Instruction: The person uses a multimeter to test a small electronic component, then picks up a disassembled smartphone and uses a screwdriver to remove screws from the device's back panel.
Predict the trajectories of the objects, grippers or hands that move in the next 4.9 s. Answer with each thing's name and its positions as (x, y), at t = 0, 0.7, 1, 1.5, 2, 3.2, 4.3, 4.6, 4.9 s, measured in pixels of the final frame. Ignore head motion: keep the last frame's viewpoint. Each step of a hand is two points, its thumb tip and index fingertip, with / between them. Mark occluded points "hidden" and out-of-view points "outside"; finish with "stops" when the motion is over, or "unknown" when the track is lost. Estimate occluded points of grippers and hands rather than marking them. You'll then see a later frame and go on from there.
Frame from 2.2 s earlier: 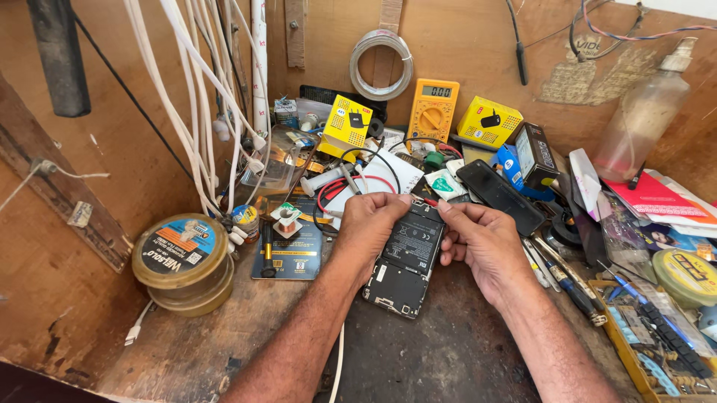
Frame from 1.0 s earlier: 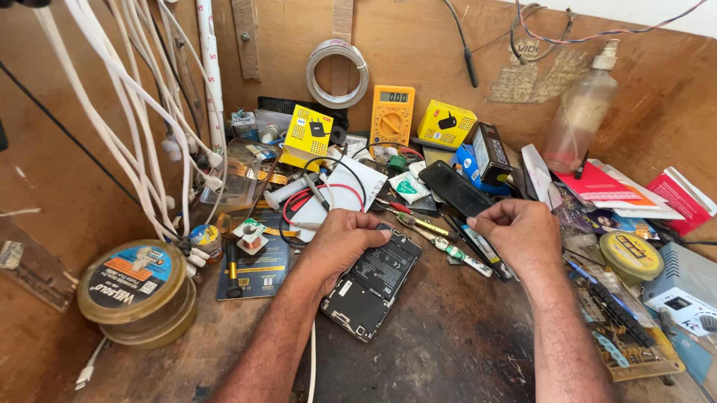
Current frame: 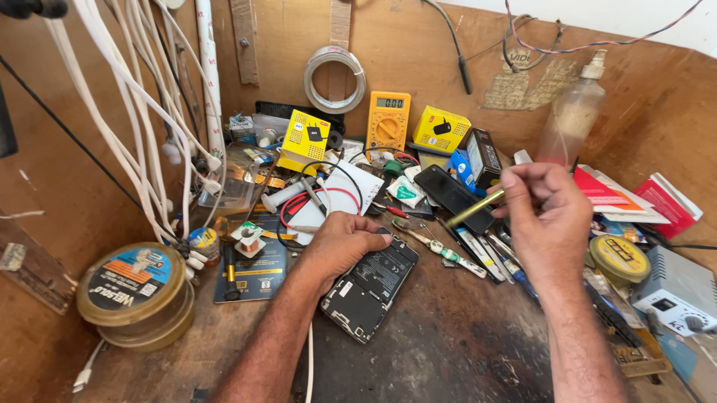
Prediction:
gold precision screwdriver with black cap: (477, 206) (444, 211) (421, 224) (419, 220) (418, 223) (403, 221) (430, 202) (417, 205) (414, 207)
right hand: (506, 176)/(508, 175) (430, 213)/(434, 214) (408, 239)/(416, 230) (410, 227)/(418, 225) (403, 230)/(400, 233) (386, 232)/(382, 231) (422, 200)/(460, 162) (411, 208)/(438, 168) (409, 209)/(435, 169)

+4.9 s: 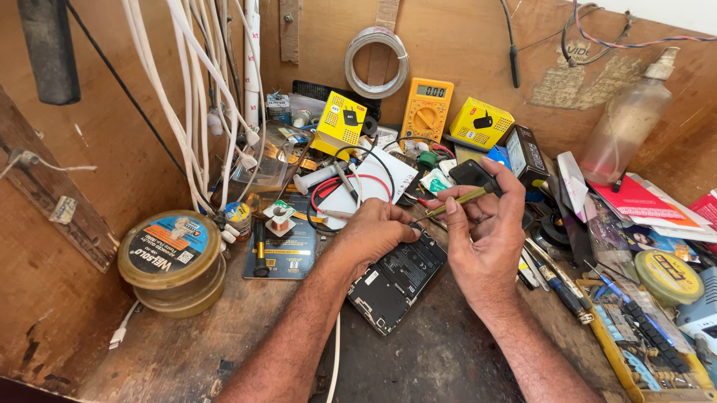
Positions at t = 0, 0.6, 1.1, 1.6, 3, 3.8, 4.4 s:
gold precision screwdriver with black cap: (460, 199) (458, 200) (458, 201) (465, 200) (489, 206) stops
left hand: (416, 236)/(418, 233) (416, 236)/(421, 231) (417, 238)/(423, 227) (415, 239)/(427, 225) (417, 240)/(419, 223) (433, 220)/(430, 227) (425, 204)/(423, 207)
right hand: (450, 202)/(484, 162) (448, 203)/(479, 163) (449, 204)/(480, 165) (455, 201)/(489, 163) (478, 201)/(516, 169) (482, 198)/(512, 172) (485, 197)/(521, 169)

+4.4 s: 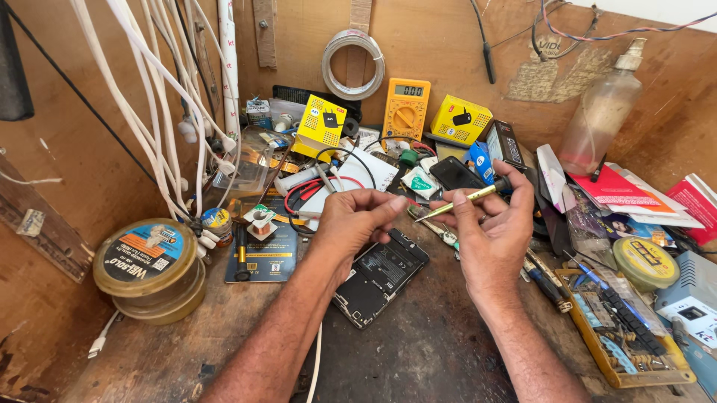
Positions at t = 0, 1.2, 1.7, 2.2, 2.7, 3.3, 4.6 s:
left hand: (403, 203)/(403, 207) (398, 207)/(403, 212) (400, 210)/(401, 199) (399, 209)/(399, 198) (399, 210)/(397, 196) (400, 211)/(397, 199) (390, 200)/(388, 202)
right hand: (460, 194)/(494, 165) (463, 191)/(503, 159) (465, 191)/(508, 161) (458, 193)/(494, 173) (454, 195)/(491, 173) (449, 196)/(489, 179) (460, 193)/(496, 169)

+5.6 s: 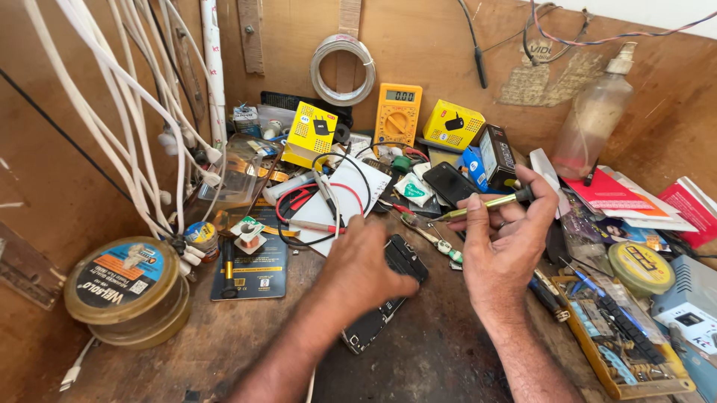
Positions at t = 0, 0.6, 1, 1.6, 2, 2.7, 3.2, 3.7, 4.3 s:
gold precision screwdriver with black cap: (484, 205) (475, 207) (451, 213) (442, 216) (440, 214) (432, 211) (432, 211) (432, 209) (414, 214)
left hand: (412, 288)/(382, 233) (397, 241)/(400, 227) (390, 239)/(397, 231) stops
right hand: (473, 199)/(517, 172) (463, 201)/(505, 170) (442, 210)/(479, 172) (433, 214)/(465, 175) (424, 212)/(453, 181) (414, 216)/(441, 178) (414, 213)/(444, 180) (417, 206)/(445, 180) (410, 222)/(422, 206)

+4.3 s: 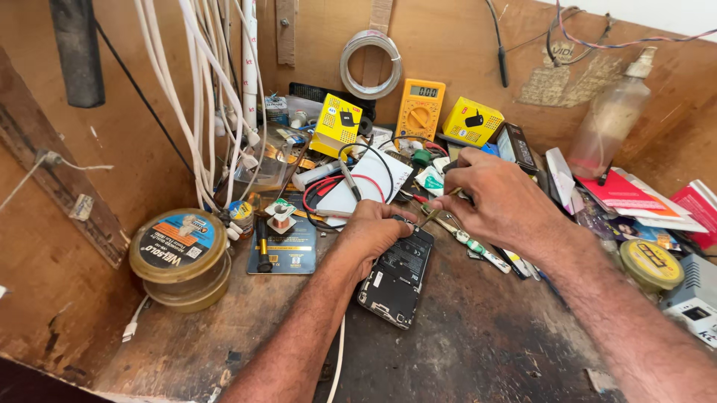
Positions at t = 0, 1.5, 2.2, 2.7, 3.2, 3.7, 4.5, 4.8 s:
gold precision screwdriver with black cap: (444, 201) (446, 206) (444, 208) (441, 206) (435, 211) (443, 210) (465, 192) (450, 199)
right hand: (439, 209)/(451, 195) (440, 216)/(447, 204) (441, 210)/(452, 200) (436, 212)/(447, 197) (431, 208)/(449, 200) (442, 208)/(459, 198) (460, 187)/(481, 160) (439, 195)/(456, 169)

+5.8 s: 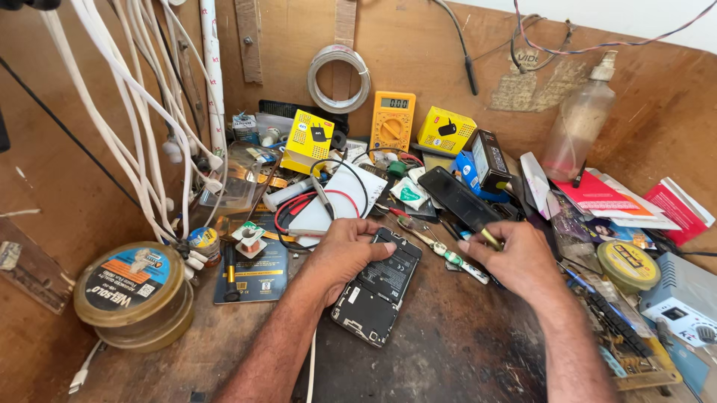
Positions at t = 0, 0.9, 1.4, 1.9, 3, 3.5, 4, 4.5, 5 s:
gold precision screwdriver with black cap: (490, 237) (467, 235) (492, 229) (516, 235) (509, 259) (496, 253) (519, 259) (513, 241) (486, 238)
white and green toothbrush: (445, 251) (432, 237) (415, 262) stops
flat white and blue blade tool: (480, 257) (480, 257) (480, 257) (480, 257) (480, 257) (468, 245) (482, 247) (470, 259) (470, 259)
right hand: (462, 249)/(477, 248) (439, 244)/(452, 254) (472, 227)/(478, 230) (486, 242)/(493, 242) (490, 263)/(500, 262) (476, 263)/(504, 255) (493, 263)/(513, 261) (492, 250)/(495, 242) (464, 247)/(470, 241)

